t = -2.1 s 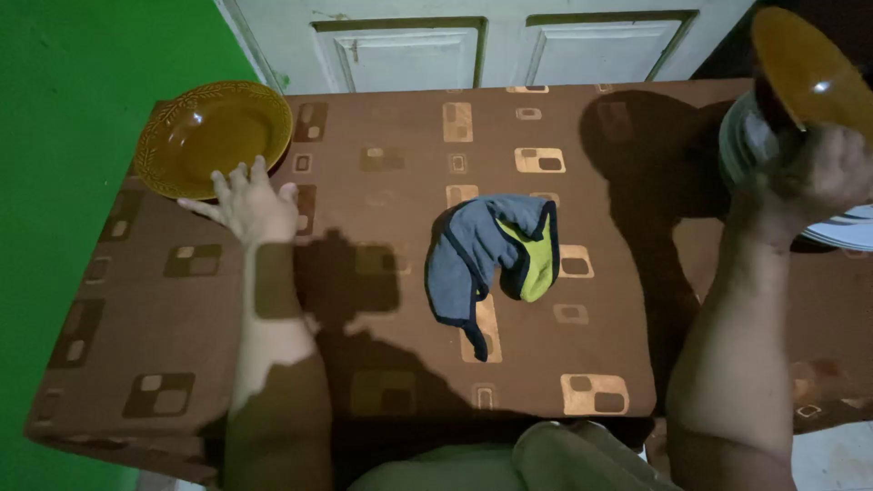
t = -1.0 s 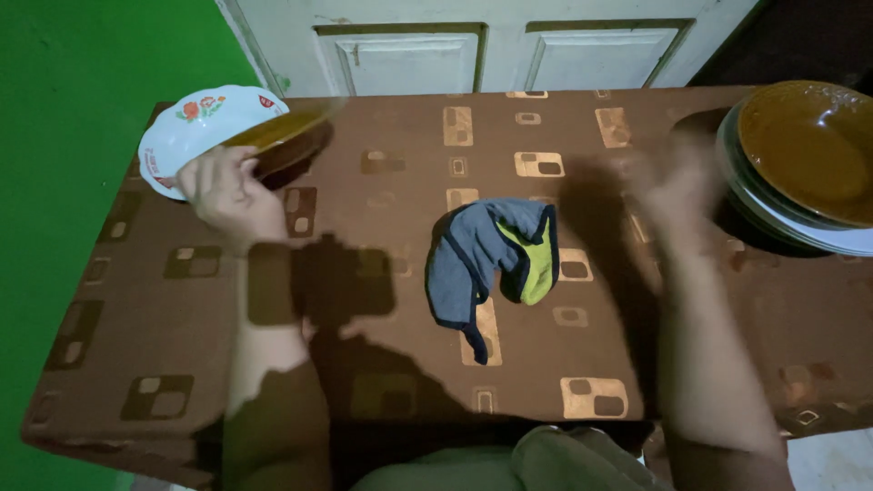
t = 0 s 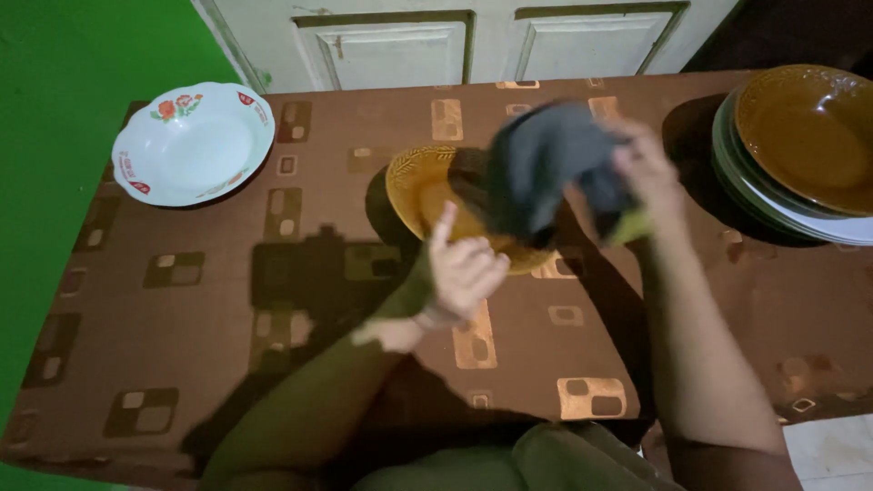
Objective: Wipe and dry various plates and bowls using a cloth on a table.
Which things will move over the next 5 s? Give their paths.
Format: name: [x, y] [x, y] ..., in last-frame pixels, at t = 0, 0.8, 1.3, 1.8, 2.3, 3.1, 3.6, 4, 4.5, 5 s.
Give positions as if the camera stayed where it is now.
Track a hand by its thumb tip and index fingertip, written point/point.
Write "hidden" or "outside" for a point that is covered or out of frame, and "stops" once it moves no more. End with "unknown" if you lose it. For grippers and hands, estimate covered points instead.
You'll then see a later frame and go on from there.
grey and yellow cloth: [552, 166] [496, 202] [469, 196] [515, 220] [455, 245] [443, 222] [519, 183] [457, 157] [567, 188] [563, 222]
amber glazed plate: [457, 207] [476, 227] [480, 224] [476, 227] [485, 226] [487, 228] [481, 226] [479, 235] [486, 223] [481, 223]
left hand: [490, 276]/[501, 259] [448, 217]/[432, 210] [407, 185]/[404, 199] [416, 204]/[407, 195] [411, 193]/[409, 196] [402, 185]/[406, 189] [423, 203]/[413, 185] [416, 205]/[413, 184] [426, 204]/[412, 183] [415, 202]/[404, 189]
right hand: [617, 156]/[609, 122] [500, 244]/[504, 190] [435, 242]/[434, 173] [513, 259]/[483, 216] [432, 287]/[410, 239] [416, 271]/[405, 221] [515, 234]/[487, 177] [448, 194]/[416, 118] [545, 206]/[576, 149] [563, 242]/[587, 166]

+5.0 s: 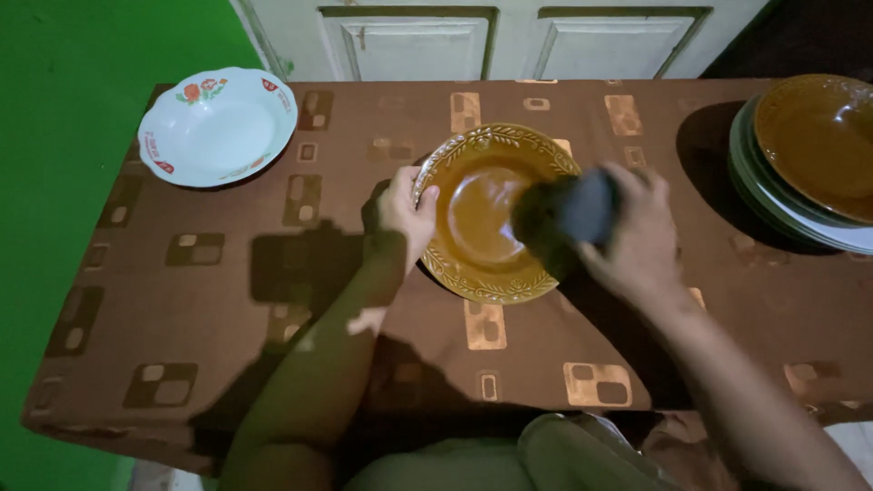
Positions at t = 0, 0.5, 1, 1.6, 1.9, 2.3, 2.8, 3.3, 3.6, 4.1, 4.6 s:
grey and yellow cloth: [578, 215] [460, 209] [516, 169] [517, 257] [624, 194] [602, 150] [546, 145] [493, 239] [563, 193] [463, 184] [533, 186]
amber glazed plate: [496, 214] [498, 212] [493, 209] [505, 206] [503, 205] [493, 188] [482, 196] [482, 195] [480, 194] [484, 209] [482, 205]
left hand: [433, 191]/[423, 177] [410, 184]/[411, 188] [415, 182]/[415, 185] [425, 175]/[430, 172] [429, 176]/[424, 170] [428, 182]/[439, 172] [376, 169]/[449, 160] [411, 152]/[421, 172] [412, 155]/[408, 179] [378, 165]/[408, 183] [413, 150]/[426, 169]
right hand: [578, 236]/[606, 160] [431, 239]/[426, 190] [490, 218]/[480, 156] [506, 293]/[487, 232] [594, 230]/[577, 161] [570, 158]/[574, 117] [476, 144]/[483, 96] [453, 301]/[449, 284] [558, 206]/[557, 187] [411, 217]/[399, 195] [508, 194]/[508, 161]

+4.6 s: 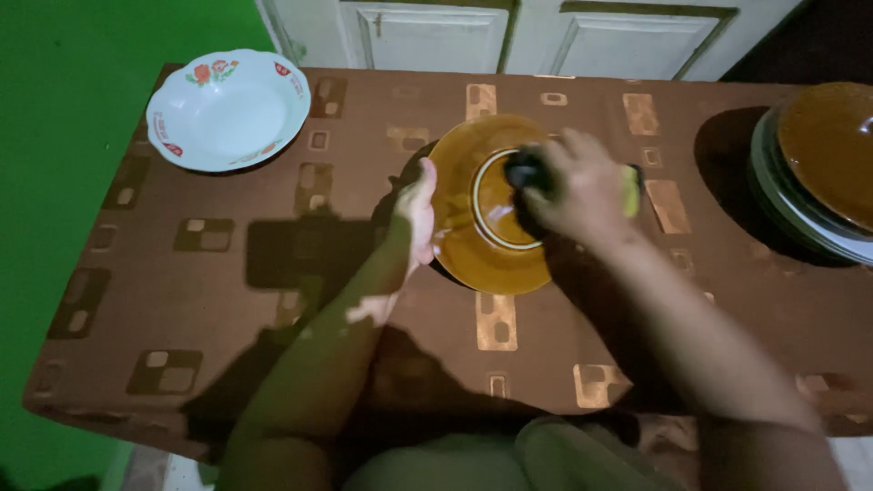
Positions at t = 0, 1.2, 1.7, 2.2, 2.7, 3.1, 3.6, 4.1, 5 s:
grey and yellow cloth: [552, 185] [494, 234] [572, 199] [551, 240] [551, 240] [551, 240] [551, 240] [528, 241] [477, 198]
amber glazed plate: [505, 203] [500, 198] [470, 167] [499, 125] [855, 89] [850, 138] [848, 141] [851, 149] [851, 149]
white floral plate: [228, 110] [228, 110] [228, 110] [228, 110] [231, 109] [228, 111] [290, 92] [401, 125] [507, 212]
left hand: [440, 143]/[446, 164] [407, 162]/[455, 174] [380, 119]/[423, 131] [361, 157]/[374, 161] [216, 153]/[184, 177] [236, 145]/[225, 147] [282, 145]/[255, 124] [351, 154]/[339, 134] [438, 216]/[443, 187]
right hand: [529, 193]/[532, 159] [443, 282]/[448, 253] [580, 217]/[575, 175] [576, 169]/[591, 129] outside/[855, 118] [843, 195]/[846, 208] [848, 206]/[841, 227] [553, 278]/[553, 203] [469, 234]/[455, 184]

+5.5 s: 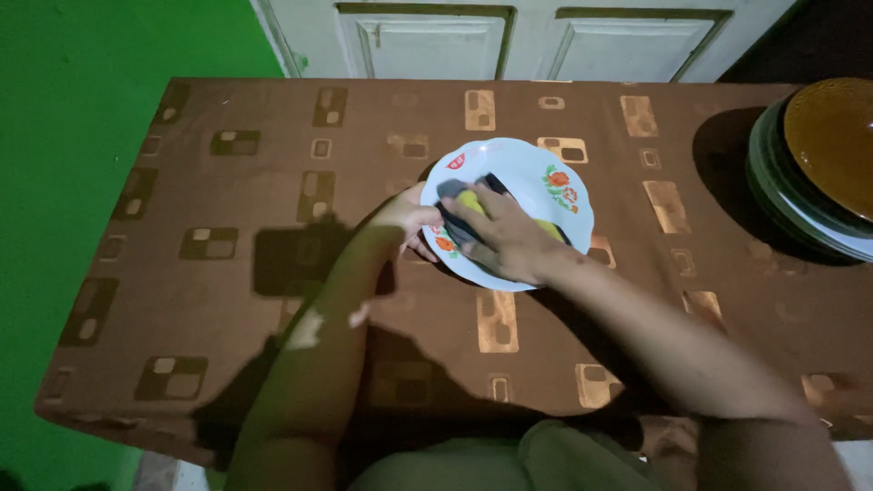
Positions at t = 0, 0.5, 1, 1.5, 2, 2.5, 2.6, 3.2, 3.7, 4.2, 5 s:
grey and yellow cloth: [480, 213] [479, 176] [567, 197] [498, 234] [491, 189] [560, 240] [576, 217] [618, 144] [478, 159] [556, 265] [492, 217]
white floral plate: [506, 214] [512, 211] [505, 215] [512, 217] [514, 222] [522, 208] [520, 215] [514, 188] [498, 204] [507, 207] [502, 234]
left hand: [442, 224]/[447, 190] [448, 184]/[448, 179] [457, 203]/[450, 187] [468, 194]/[454, 190] [454, 191]/[450, 199] [453, 165]/[453, 172] [460, 174]/[471, 164] [446, 159]/[436, 194] [393, 154]/[421, 184] [444, 167]/[448, 171] [409, 165]/[461, 179]
right hand: [466, 249]/[448, 199] [453, 215]/[447, 163] [546, 231]/[530, 202] [481, 276]/[452, 249] [462, 249]/[452, 182] [538, 277]/[525, 245] [568, 258]/[563, 216] [593, 142]/[626, 115] [436, 196]/[439, 173] [535, 308]/[546, 303] [441, 249]/[438, 218]

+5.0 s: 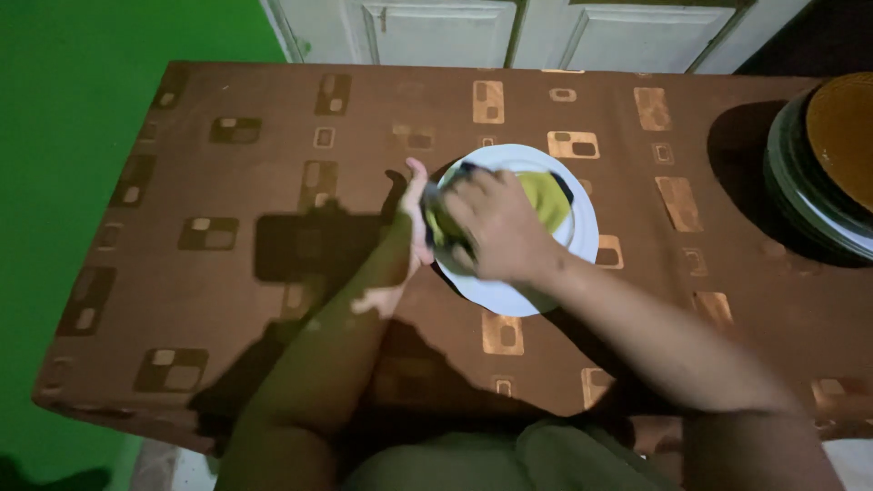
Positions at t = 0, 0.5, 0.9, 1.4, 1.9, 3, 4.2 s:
grey and yellow cloth: [502, 211] [573, 213] [540, 230] [546, 146] [510, 243] [500, 148] [556, 206]
white floral plate: [513, 229] [515, 227] [510, 225] [512, 227] [511, 228] [509, 248] [475, 159]
left hand: [418, 156]/[471, 171] [471, 174]/[482, 185] [451, 176]/[460, 189] [450, 162]/[464, 182] [450, 160]/[477, 177] [478, 180]/[485, 194] [396, 149]/[396, 131]
right hand: [450, 245]/[448, 212] [549, 231]/[564, 211] [512, 246]/[508, 224] [529, 151]/[530, 125] [462, 290]/[453, 269] [501, 158]/[488, 127] [545, 219]/[551, 192]

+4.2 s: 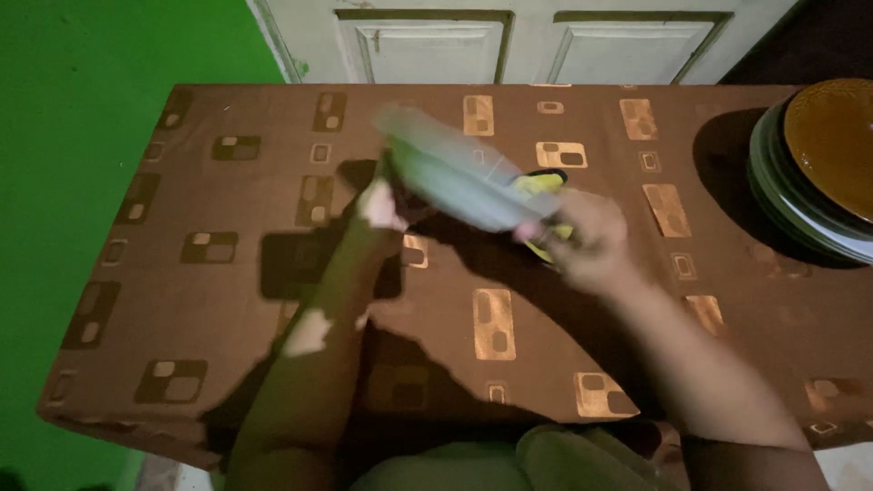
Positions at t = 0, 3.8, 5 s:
white floral plate: [464, 172] [745, 220] [390, 151]
left hand: [389, 164]/[390, 147] [628, 201]/[642, 208] [344, 232]/[334, 174]
right hand: [531, 228]/[536, 202] [783, 275]/[806, 269] outside

